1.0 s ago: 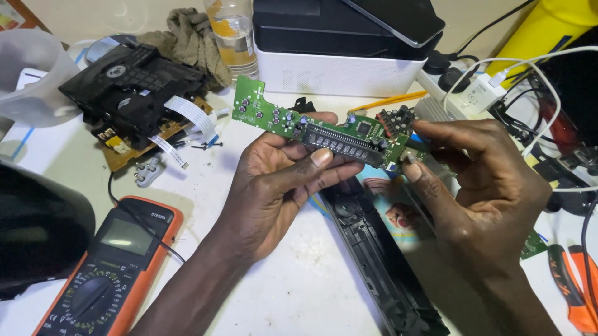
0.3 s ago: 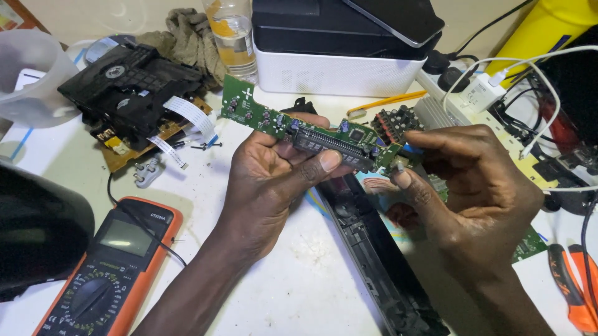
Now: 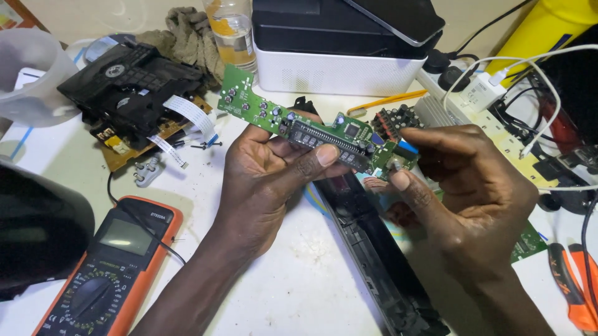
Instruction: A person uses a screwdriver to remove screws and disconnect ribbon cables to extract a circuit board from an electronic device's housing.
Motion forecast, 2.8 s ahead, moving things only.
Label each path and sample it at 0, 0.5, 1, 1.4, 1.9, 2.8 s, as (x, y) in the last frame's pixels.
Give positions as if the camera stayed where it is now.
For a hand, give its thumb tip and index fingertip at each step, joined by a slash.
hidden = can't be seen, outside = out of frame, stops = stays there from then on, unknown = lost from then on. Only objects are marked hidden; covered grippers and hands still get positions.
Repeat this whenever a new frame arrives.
green circuit board with display: (316, 133) (308, 131) (306, 131) (298, 123) (191, 56) (220, 87)
long black plastic front panel: (372, 245) (372, 245) (372, 245) (372, 245) (344, 207) outside
left hand: (329, 155)/(312, 125) (327, 149)/(303, 126) (333, 153)/(311, 122) (314, 139)/(281, 135) (164, 67)/(165, 44) (193, 78)/(202, 41)
right hand: (397, 169)/(414, 131) (393, 170)/(389, 155) (390, 164)/(403, 153) (402, 163)/(409, 143) (339, 284)/(365, 206) (416, 34)/outside

